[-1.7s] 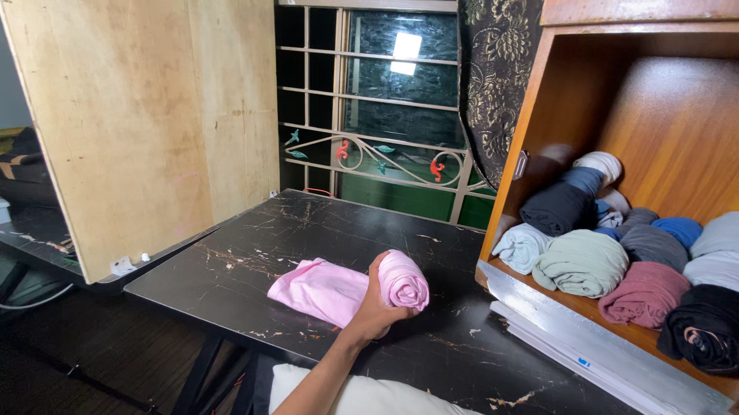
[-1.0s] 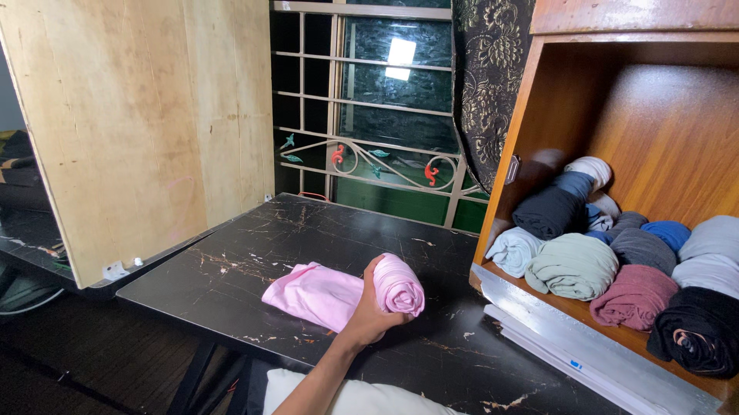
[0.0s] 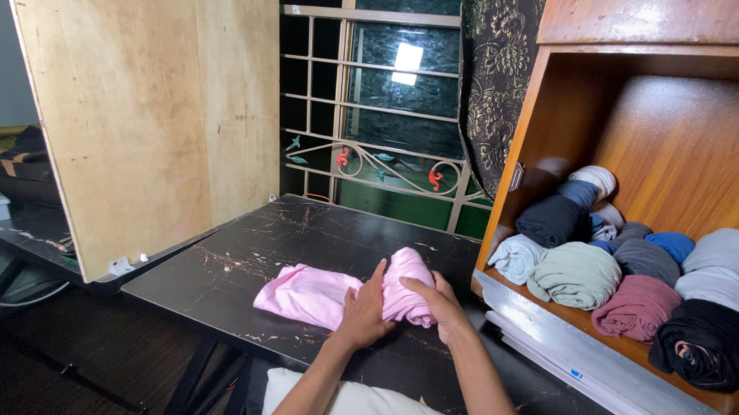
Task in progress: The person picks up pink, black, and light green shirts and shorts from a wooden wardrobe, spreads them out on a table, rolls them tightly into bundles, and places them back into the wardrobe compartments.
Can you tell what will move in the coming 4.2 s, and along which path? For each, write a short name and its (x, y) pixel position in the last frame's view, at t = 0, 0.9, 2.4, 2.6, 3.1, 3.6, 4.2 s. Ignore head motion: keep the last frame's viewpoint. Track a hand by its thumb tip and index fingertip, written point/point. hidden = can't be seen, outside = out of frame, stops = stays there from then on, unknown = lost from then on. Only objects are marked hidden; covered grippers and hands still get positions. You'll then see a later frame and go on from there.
pink garment: (358, 290) (388, 286) (368, 292) (359, 296) (350, 291) (379, 295) (394, 291)
left hand: (397, 325)/(380, 261) (414, 318)/(385, 255) (346, 299)/(341, 274) (314, 276)/(311, 268) (275, 254)/(278, 262) (392, 338)/(396, 255) (393, 304)/(394, 259)
right hand: (403, 277)/(409, 272) (416, 273)/(401, 270) (397, 280)/(428, 266) (397, 281)/(427, 267) (405, 277)/(426, 270) (407, 276)/(423, 274) (409, 275)/(415, 270)

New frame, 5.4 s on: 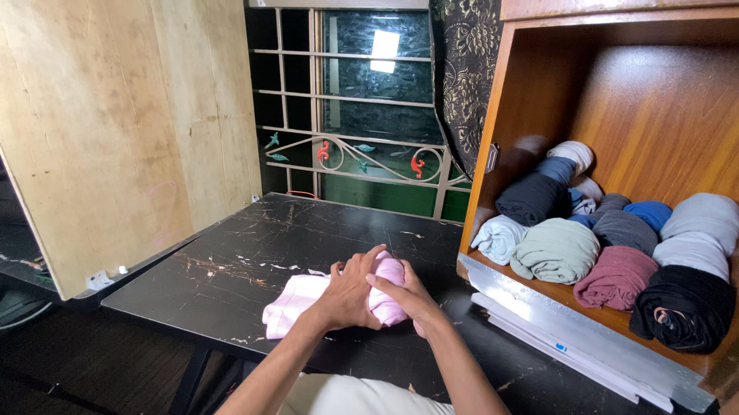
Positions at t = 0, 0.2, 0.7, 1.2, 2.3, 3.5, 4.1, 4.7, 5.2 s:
pink garment: (381, 290) (383, 284) (383, 272) (393, 276) (391, 285) (404, 272) (431, 247) (555, 206) (561, 183)
left hand: (380, 329)/(381, 247) (388, 326)/(372, 235) (361, 281)/(364, 245) (392, 305)/(372, 244) (394, 325)/(386, 249) (387, 256)/(367, 229) (407, 231)/(395, 218) (546, 201)/(524, 189) (534, 176)/(527, 166)
right hand: (370, 279)/(387, 262) (382, 266)/(389, 257) (396, 259)/(397, 247) (410, 263)/(391, 259) (381, 276)/(392, 265) (434, 257)/(395, 253) (456, 227)/(431, 230) (569, 195)/(583, 217) (568, 161)/(604, 185)

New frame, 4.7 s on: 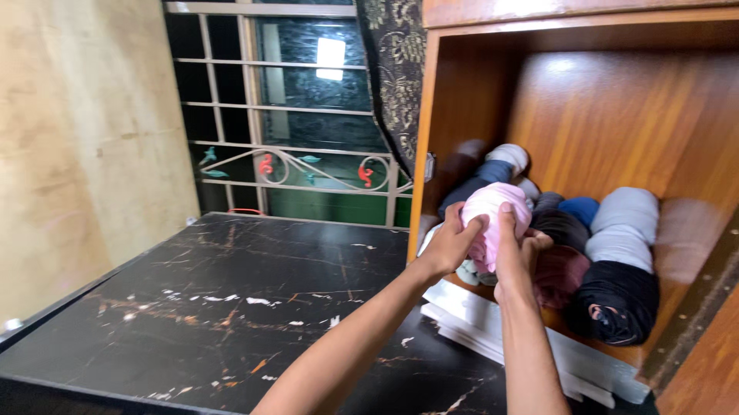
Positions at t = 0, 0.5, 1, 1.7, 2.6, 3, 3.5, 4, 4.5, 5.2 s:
pink garment: (494, 221) (501, 194) (496, 201) (503, 216) (517, 212) stops
left hand: (485, 217)/(464, 204) (474, 188)/(466, 177) (465, 208)/(466, 189) (461, 222)/(461, 200) (339, 207)/(355, 199) (248, 259)/(284, 241) (229, 297)/(265, 273) (231, 293)/(259, 272) (343, 297)/(323, 269) (315, 292)/(320, 291)
right hand: (507, 209)/(523, 229) (505, 171)/(541, 193) (512, 186)/(527, 207) (516, 211)/(523, 199) (446, 201)/(442, 196) (478, 249)/(447, 242) (502, 287)/(455, 252) (476, 264)/(444, 250) (385, 293)/(406, 259) (427, 263)/(427, 261)

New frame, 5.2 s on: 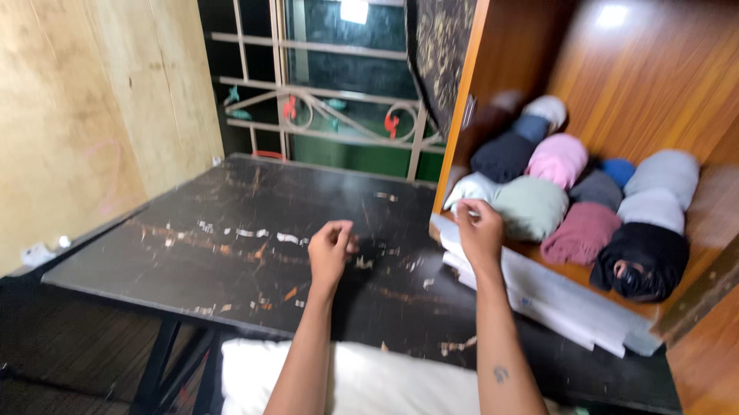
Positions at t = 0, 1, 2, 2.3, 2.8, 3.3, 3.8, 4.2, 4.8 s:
pink garment: (557, 160) (555, 154) (450, 139) (386, 179) (379, 214) (375, 218) (376, 220) (375, 218) (373, 235)
left hand: (348, 226)/(352, 226) (387, 199)/(377, 182) (415, 130)/(398, 124) (360, 176)/(360, 176) (353, 217)/(352, 211) (346, 218)/(350, 215) (353, 218)/(354, 217) (336, 217)/(318, 214) (358, 218)/(349, 208)
right hand: (459, 205)/(459, 204) (537, 152)/(591, 165) (494, 145)/(468, 150) (422, 180)/(398, 189) (414, 209)/(387, 215) (406, 214)/(380, 218) (409, 212)/(378, 221) (393, 224)/(405, 232) (375, 234)/(384, 234)

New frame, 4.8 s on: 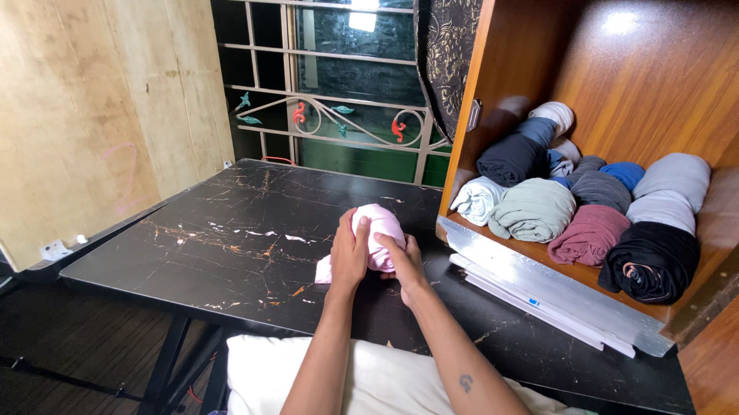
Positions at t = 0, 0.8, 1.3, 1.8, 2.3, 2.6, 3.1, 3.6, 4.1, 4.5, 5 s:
pink garment: (378, 236) (379, 228) (357, 242) (345, 249) (341, 254) (339, 255) (338, 255) (337, 258) (340, 257) (349, 252) (337, 250)
left hand: (363, 220)/(355, 211) (350, 216)/(356, 208) (347, 225)/(337, 201) (354, 232)/(344, 216) (358, 241)/(347, 219) (359, 242)/(347, 220) (362, 243)/(350, 221) (360, 246)/(348, 224) (358, 243)/(343, 222) (347, 231)/(345, 216) (351, 232)/(331, 231)
right hand: (380, 236)/(389, 236) (409, 221)/(377, 228) (383, 237)/(407, 236) (400, 222)/(398, 221) (611, 156)/(592, 156) (650, 125)/(627, 133) (615, 124)/(597, 135) (608, 123)/(585, 142) (376, 223)/(385, 231) (373, 227)/(356, 237) (373, 233)/(363, 238)

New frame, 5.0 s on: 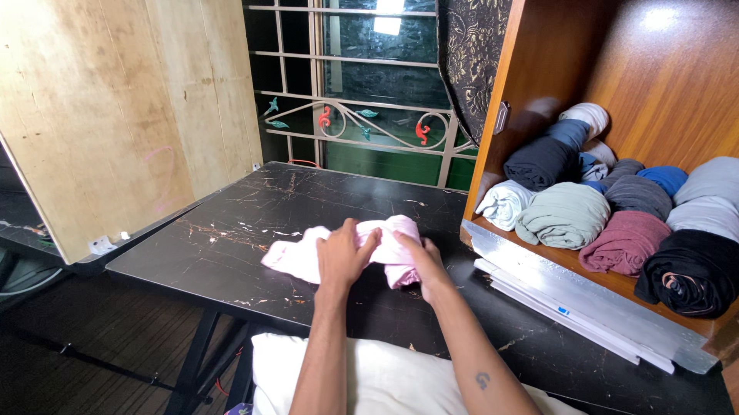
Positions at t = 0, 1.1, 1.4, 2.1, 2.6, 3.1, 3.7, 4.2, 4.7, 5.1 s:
pink garment: (364, 248) (357, 244) (362, 244) (322, 261) (324, 259) (322, 257) (325, 261) (327, 262) (325, 255) (328, 262)
left hand: (379, 231)/(359, 230) (338, 219)/(359, 216) (349, 221)/(355, 235) (379, 230)/(369, 217) (350, 225)/(361, 221) (363, 240)/(357, 226) (391, 242)/(384, 217) (386, 241)/(388, 221) (350, 229)/(351, 219) (372, 232)/(378, 233)
right hand: (400, 232)/(390, 237) (391, 231)/(368, 240) (398, 229)/(379, 236) (386, 242)/(395, 245) (394, 241)/(384, 238) (402, 239)/(414, 234) (443, 226)/(427, 224) (456, 215)/(452, 204) (411, 237)/(412, 215) (393, 232)/(398, 238)

